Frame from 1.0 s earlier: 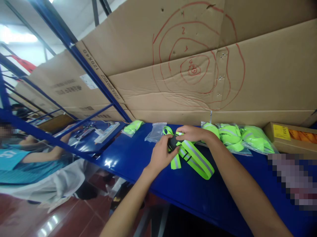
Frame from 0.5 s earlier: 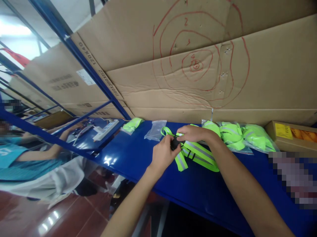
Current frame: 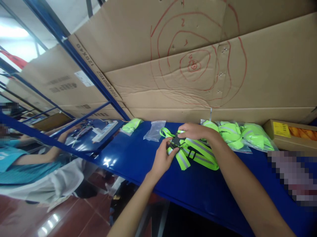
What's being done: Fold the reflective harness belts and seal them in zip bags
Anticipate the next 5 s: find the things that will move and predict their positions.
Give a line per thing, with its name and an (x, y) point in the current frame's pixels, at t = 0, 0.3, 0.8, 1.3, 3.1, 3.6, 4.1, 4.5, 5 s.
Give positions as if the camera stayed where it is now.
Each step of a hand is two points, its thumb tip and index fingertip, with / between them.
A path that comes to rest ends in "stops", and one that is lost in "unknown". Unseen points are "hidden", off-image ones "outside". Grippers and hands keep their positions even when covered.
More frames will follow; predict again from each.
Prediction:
neon green reflective harness belt: (191, 150) (190, 147) (189, 147) (185, 147) (169, 116) (182, 121) (172, 100) (180, 113) (201, 127)
left hand: (177, 148)/(173, 140) (173, 150)/(171, 149) (158, 149)/(157, 147) (147, 149)/(145, 149) (102, 67)/(101, 72) (134, 35)/(135, 39) (60, 31)/(68, 34) (118, 79)/(115, 83) (157, 124)/(154, 123)
right hand: (178, 136)/(182, 138) (182, 129)/(185, 131) (185, 129)/(183, 128) (185, 129)/(182, 127) unknown

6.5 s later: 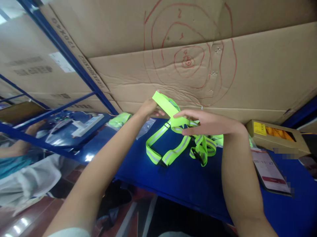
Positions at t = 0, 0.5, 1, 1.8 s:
neon green reflective harness belt: (181, 135) (170, 133) (172, 131) (182, 136)
left hand: (164, 93)/(163, 102) (164, 84)/(164, 86) (157, 72)/(172, 80) (165, 109)/(162, 103)
right hand: (181, 133)/(172, 118) (181, 120)/(179, 122) (177, 104)/(180, 94) (197, 102)/(199, 93)

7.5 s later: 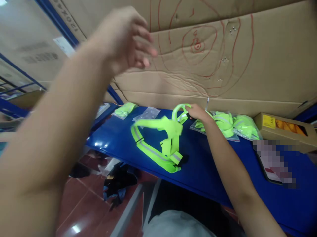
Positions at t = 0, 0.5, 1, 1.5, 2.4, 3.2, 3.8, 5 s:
neon green reflective harness belt: (166, 135) (170, 139) (162, 132) (175, 114) (171, 131) (167, 135) (167, 140) (172, 140)
right hand: (183, 109)/(186, 113) (186, 115)/(191, 112) (190, 116)/(195, 114) (191, 130)/(194, 131) (196, 144)/(195, 134) (190, 162)/(181, 157) (181, 177)/(172, 174) (179, 177)/(174, 168)

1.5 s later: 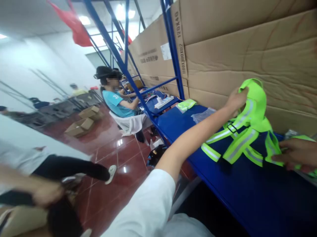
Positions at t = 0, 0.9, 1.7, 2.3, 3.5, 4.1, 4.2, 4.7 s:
neon green reflective harness belt: (250, 125) (239, 143) (235, 146) (234, 152) (238, 155) (238, 154) (236, 154) (233, 151)
left hand: (248, 89)/(254, 86) (213, 175)/(221, 165) (206, 154)/(205, 155) (219, 168)/(222, 172) (219, 181)/(225, 179) (206, 170)/(213, 171) (203, 168)/(211, 168) (204, 167)/(208, 164)
right hand: (268, 155)/(272, 158) (279, 178)/(280, 163) (263, 198)/(249, 181) (244, 206)/(232, 194) (240, 203)/(234, 188) (243, 203)/(230, 198) (241, 203)/(229, 195) (248, 203)/(237, 197)

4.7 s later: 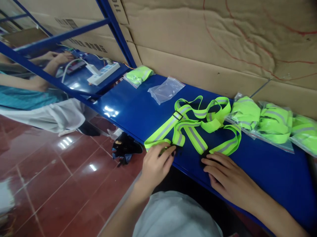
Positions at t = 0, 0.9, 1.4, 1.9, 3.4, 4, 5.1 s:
neon green reflective harness belt: (198, 126) (196, 127) (195, 127) (195, 126) (199, 129) (201, 127) (194, 132)
left hand: (171, 153)/(175, 148) (184, 161)/(189, 160) (178, 163)/(184, 159) (179, 165)/(183, 157) (185, 145)/(185, 148) (189, 141)/(194, 142) (184, 164)/(182, 147)
right hand: (212, 173)/(204, 171) (207, 174)/(196, 171) (203, 172)/(199, 158) (203, 177)/(198, 162) (203, 169)/(201, 154) (208, 171)/(205, 157) (205, 167)/(202, 157)

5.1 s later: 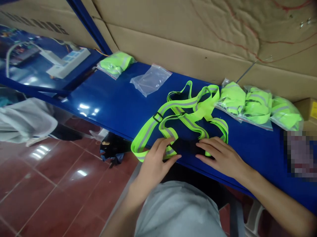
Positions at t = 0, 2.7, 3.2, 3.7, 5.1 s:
neon green reflective harness belt: (186, 122) (204, 131) (196, 130) (195, 126) (202, 132)
left hand: (179, 155)/(175, 139) (127, 66)/(132, 70) unknown
right hand: (199, 155)/(196, 146) outside outside unknown

